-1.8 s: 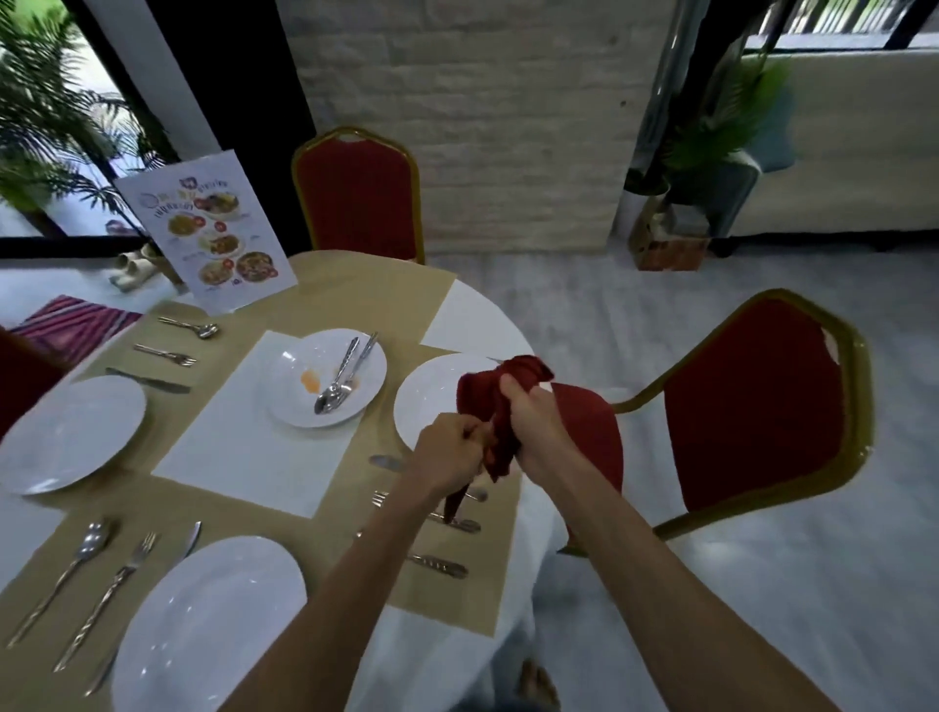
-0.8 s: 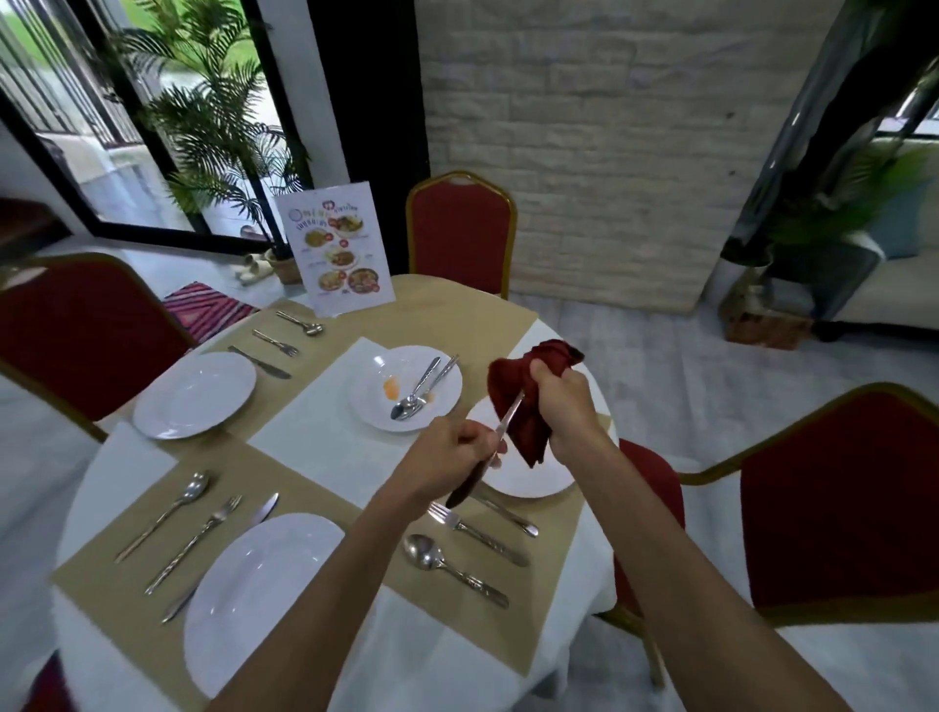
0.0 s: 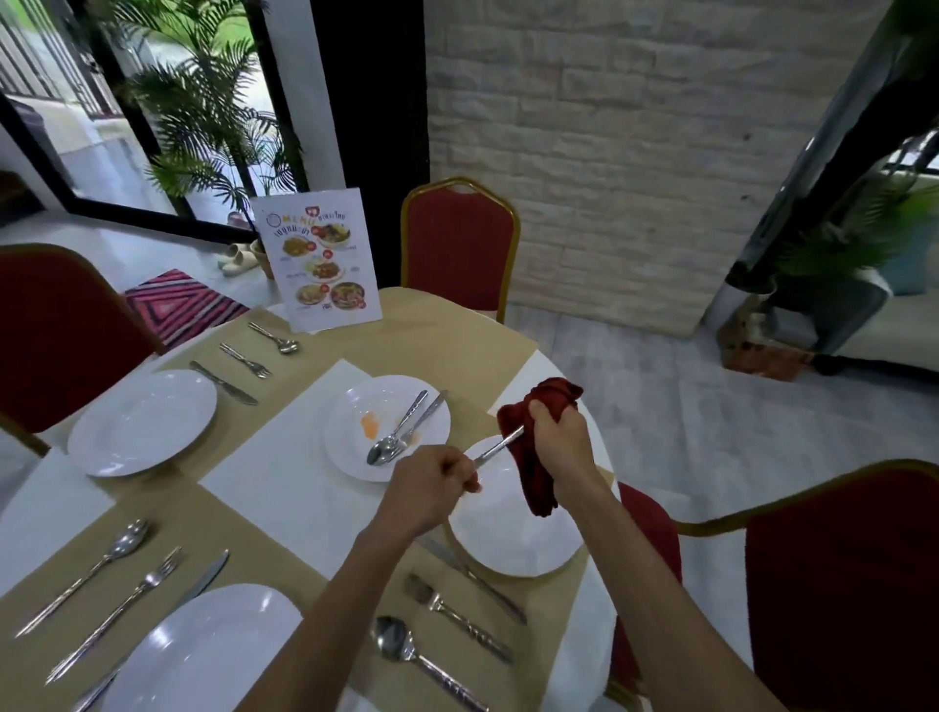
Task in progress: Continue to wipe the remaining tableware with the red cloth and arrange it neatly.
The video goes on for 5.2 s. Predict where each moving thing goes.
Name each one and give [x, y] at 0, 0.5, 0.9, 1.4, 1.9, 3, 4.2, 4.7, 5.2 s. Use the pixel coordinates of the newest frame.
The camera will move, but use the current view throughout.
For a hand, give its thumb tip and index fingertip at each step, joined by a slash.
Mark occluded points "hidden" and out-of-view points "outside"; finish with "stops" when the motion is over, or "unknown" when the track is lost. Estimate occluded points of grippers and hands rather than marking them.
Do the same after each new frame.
red cloth: [530, 440] [557, 365] [562, 339] [538, 352] [518, 347] [489, 351] [482, 378] [496, 402] [419, 462]
silver table knife: [481, 458] [509, 375] [476, 357] [476, 356] [443, 341] [435, 342] stops
silver spoon: [396, 429] [396, 429] [396, 429] [396, 429] [396, 429] [396, 429] [417, 405] [414, 400] [393, 425]
left hand: [468, 458]/[475, 482] [498, 380]/[502, 388] [472, 359]/[481, 359] [469, 360]/[477, 360] [433, 348]/[437, 344] [425, 354]/[428, 349] [409, 403]/[410, 412] [408, 400]/[408, 406] [393, 394]/[394, 397]
right hand: [530, 399]/[522, 409] [543, 345]/[541, 353] [558, 316]/[555, 321] [532, 331]/[529, 337] [513, 326]/[512, 330] [484, 327]/[483, 333] [472, 349]/[467, 358] [484, 366]/[476, 378] [409, 422]/[390, 447]

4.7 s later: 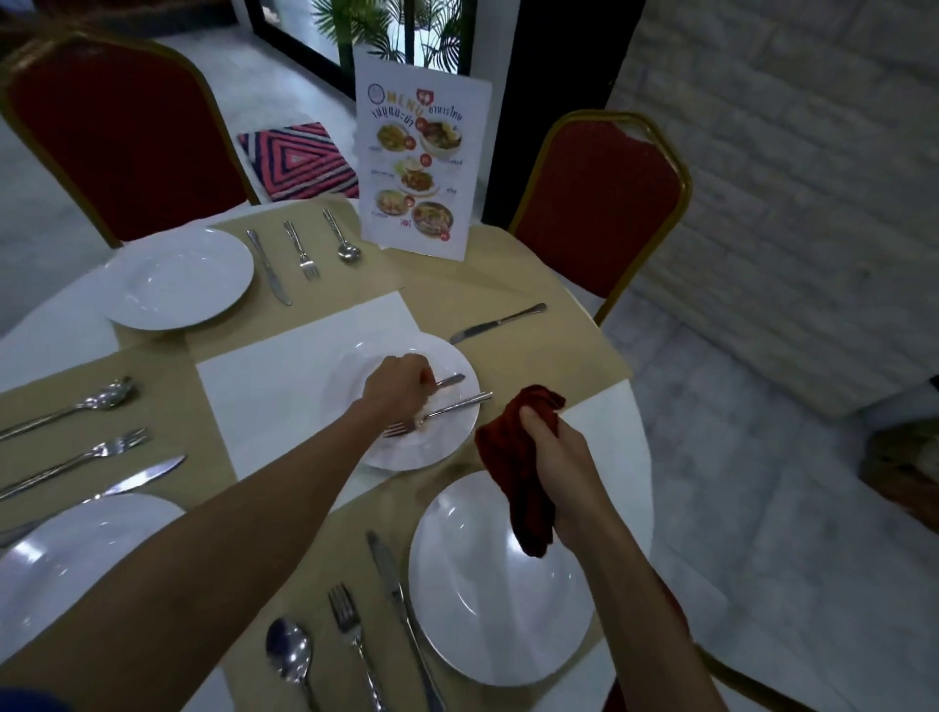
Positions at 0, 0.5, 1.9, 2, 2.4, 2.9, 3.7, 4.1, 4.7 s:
red cloth: [518, 462] [370, 503] [380, 528] [363, 531] [253, 540] [173, 618] [391, 586] [601, 459] [623, 402]
silver spoon: [437, 385] [373, 427] [299, 555] [311, 603] hidden hidden [335, 484] [523, 444] [551, 369]
left hand: [428, 384]/[426, 390] [385, 393]/[386, 396] [222, 601]/[224, 621] [266, 662]/[264, 688] [187, 509]/[218, 509] [161, 519]/[158, 557] [278, 465]/[302, 440] [484, 449]/[494, 454] [536, 377]/[550, 369]
right hand: [526, 407]/[508, 415] [380, 447]/[347, 462] [376, 506]/[374, 488] [364, 509]/[371, 489] [254, 517]/[246, 545] [161, 580]/[143, 594] [389, 553]/[384, 551] [604, 428]/[592, 429] [641, 376]/[631, 382]

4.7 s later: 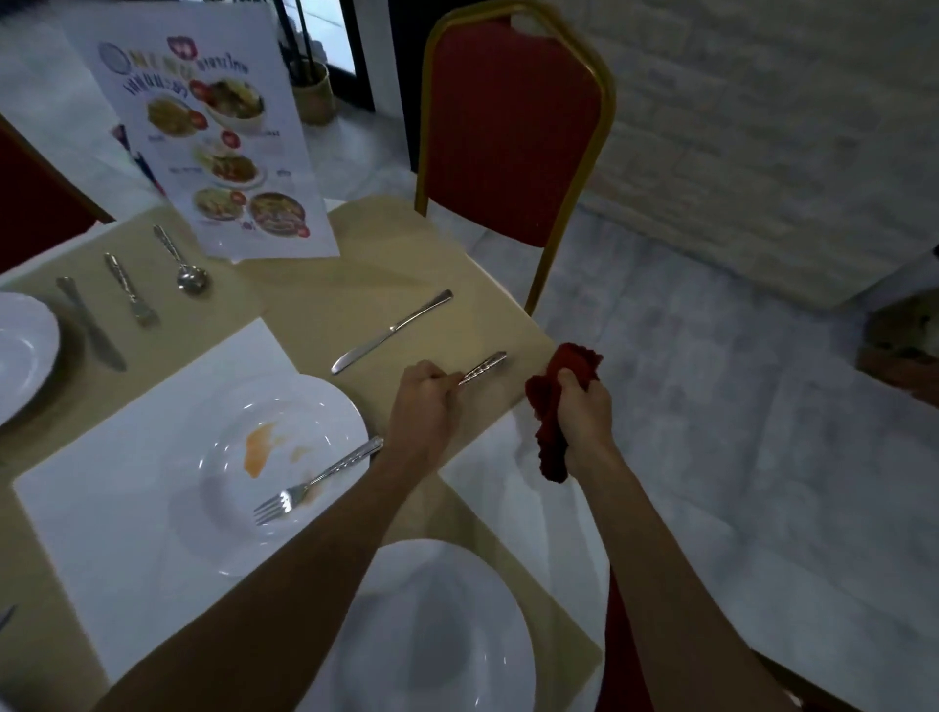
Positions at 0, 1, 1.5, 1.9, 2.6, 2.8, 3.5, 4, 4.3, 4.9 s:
red cloth: [553, 405] [522, 423] [440, 482] [345, 564] outside outside outside outside outside outside
silver fork: [318, 479] [318, 479] [352, 455] [267, 466] outside outside outside outside outside outside
left hand: [442, 399]/[459, 382] [454, 366]/[449, 355] [345, 457]/[347, 461] [261, 437]/[265, 434] outside outside outside outside outside outside
right hand: [567, 372]/[561, 376] [531, 390]/[530, 392] [440, 441]/[427, 447] [372, 464]/[299, 498] outside outside outside outside outside outside

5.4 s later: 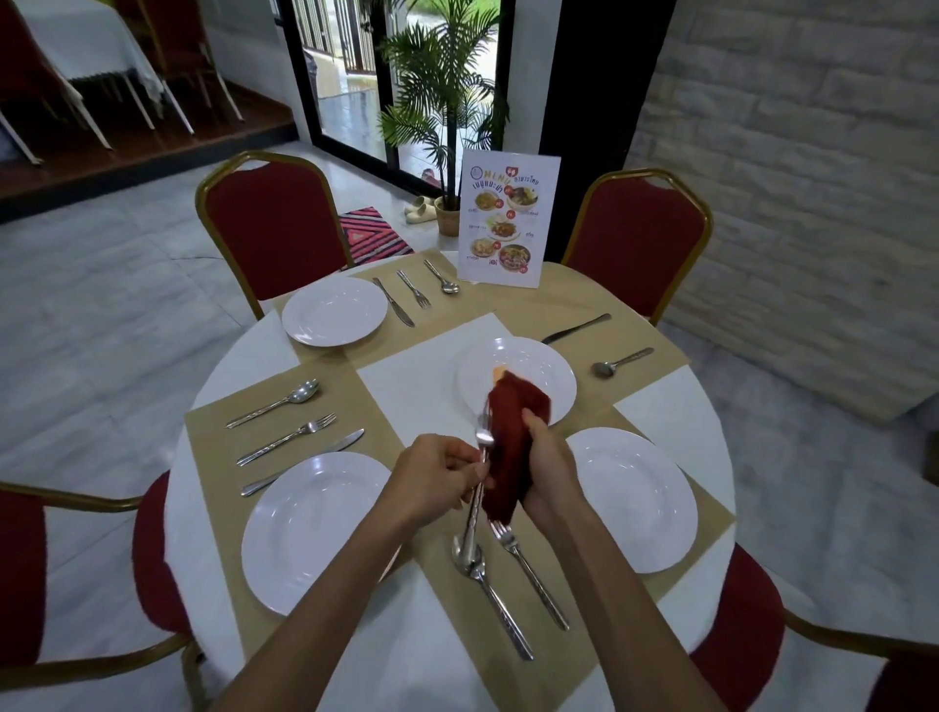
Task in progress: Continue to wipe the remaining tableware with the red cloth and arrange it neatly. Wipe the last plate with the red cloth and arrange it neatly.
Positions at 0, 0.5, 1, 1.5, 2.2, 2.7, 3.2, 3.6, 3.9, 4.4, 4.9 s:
red cloth: [509, 437] [485, 492] [473, 504] [513, 522] [682, 366] [666, 368] [658, 364] [669, 367] [638, 366] [588, 421] [458, 427]
silver fork: [478, 482] [474, 491] [469, 501] [474, 449] [634, 352] [607, 332] [609, 338] [602, 340] stops
white plate: [516, 380] [516, 380] [516, 380] [516, 380] [516, 380] [516, 380] [516, 380] [516, 380] [516, 380] [515, 384] [498, 450]
left hand: [482, 466]/[484, 468] [455, 457]/[464, 478] [448, 434]/[453, 443] [451, 406]/[453, 414] [641, 348]/[640, 352] [605, 334]/[606, 341] [608, 337]/[606, 337] [577, 327]/[573, 326] [473, 374]/[451, 378] [487, 395]/[469, 395] [411, 417]/[437, 423]
right hand: [520, 415]/[493, 420] [477, 451]/[461, 477] [460, 476]/[450, 486] [506, 489]/[487, 488] [675, 345]/[663, 351] [664, 346]/[656, 352] [661, 341]/[651, 350] [671, 339]/[651, 350] [637, 333]/[616, 348] [585, 378]/[563, 396] [471, 450]/[455, 444]

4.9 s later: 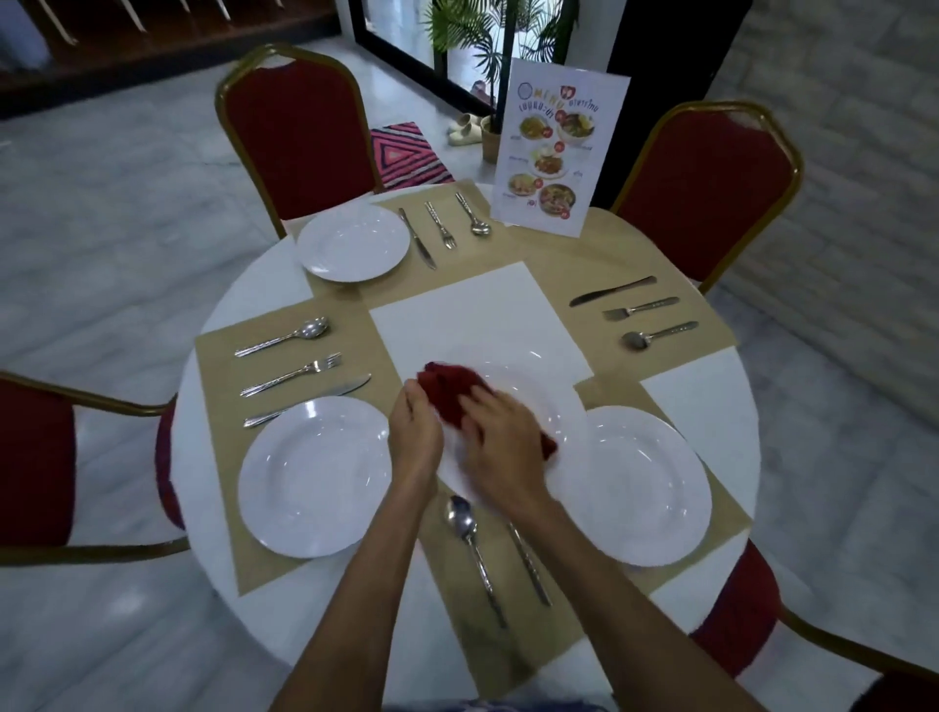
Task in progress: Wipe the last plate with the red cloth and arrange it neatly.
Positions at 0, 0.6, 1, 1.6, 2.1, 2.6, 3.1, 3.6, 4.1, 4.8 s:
red cloth: [458, 396] [428, 475] [401, 492] [476, 463] [458, 467] [453, 450] [451, 519] [481, 477] [490, 509] [530, 450]
white plate: [499, 426] [422, 438] [428, 450] [452, 495] [509, 528] [469, 578] [402, 476] [438, 576] [455, 458] [444, 447]
left hand: [407, 381]/[435, 388] [318, 394]/[347, 394] [314, 409]/[345, 405] [347, 431]/[381, 436] [390, 438]/[425, 457] [395, 433]/[424, 455] [314, 462]/[349, 458] [430, 427]/[443, 437] [355, 450]/[390, 462] [368, 355]/[396, 375]
right hand: [468, 424]/[452, 413] [421, 529]/[411, 520] [403, 542]/[393, 530] [468, 473]/[468, 447] [456, 470]/[452, 443] [435, 479]/[422, 414] [444, 486]/[439, 497] [462, 469]/[484, 462] [486, 478]/[486, 482] [501, 441]/[528, 435]

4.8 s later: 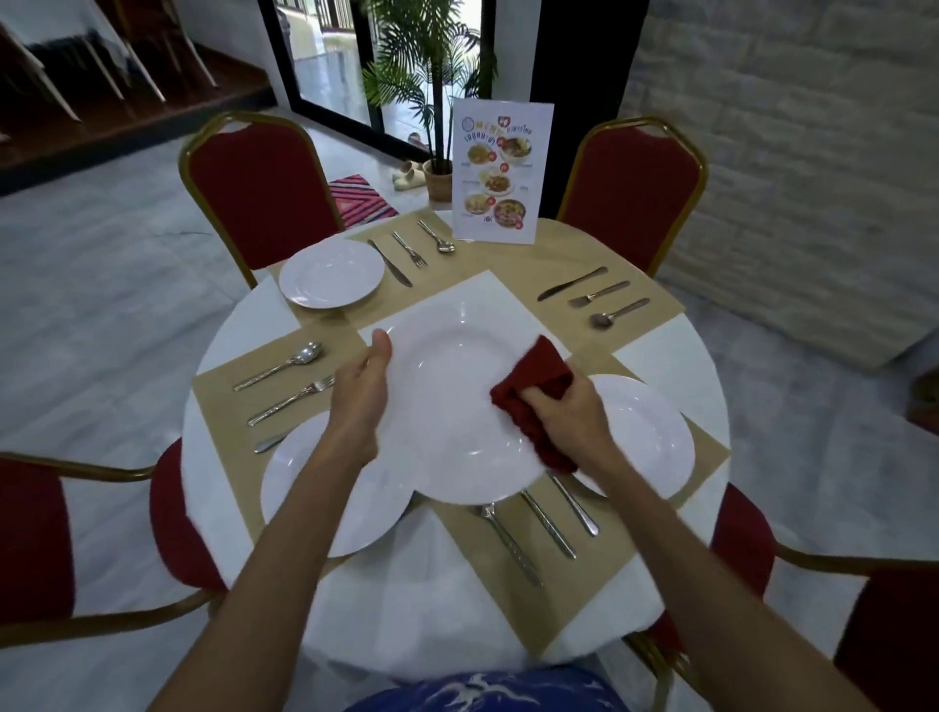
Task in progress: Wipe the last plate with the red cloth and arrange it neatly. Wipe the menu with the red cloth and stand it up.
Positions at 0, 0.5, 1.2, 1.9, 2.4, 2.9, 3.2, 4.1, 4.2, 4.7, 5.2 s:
red cloth: [534, 393] [534, 374] [528, 391] [547, 361] [533, 394] [558, 361] [558, 287] [543, 174] [539, 175] [575, 160] [499, 265]
white plate: [464, 396] [482, 415] [464, 424] [471, 372] [462, 419] [454, 421] [454, 421] [454, 421] [454, 421] [454, 421] hidden
menu card stand: [499, 172] [499, 172] [499, 172] [499, 172] [499, 172] [499, 172] [499, 172] [497, 163] [497, 163] [528, 177] [536, 310]
left hand: [386, 328]/[411, 345] [386, 368]/[406, 378] [389, 338]/[413, 361] [418, 370]/[420, 358] [413, 399]/[409, 405] [404, 375]/[395, 385] [452, 285]/[448, 294] [452, 152]/[456, 162] [457, 148]/[465, 156] [469, 157]/[477, 155] [461, 266]/[477, 264]
right hand: [509, 388]/[529, 384] [489, 382]/[515, 340] [519, 379]/[536, 374] [541, 345]/[543, 350] [526, 380]/[538, 387] [546, 345]/[552, 357] [552, 262]/[542, 269] [557, 141]/[551, 148] [551, 142]/[544, 150] [590, 126]/[581, 137] [491, 292]/[469, 251]

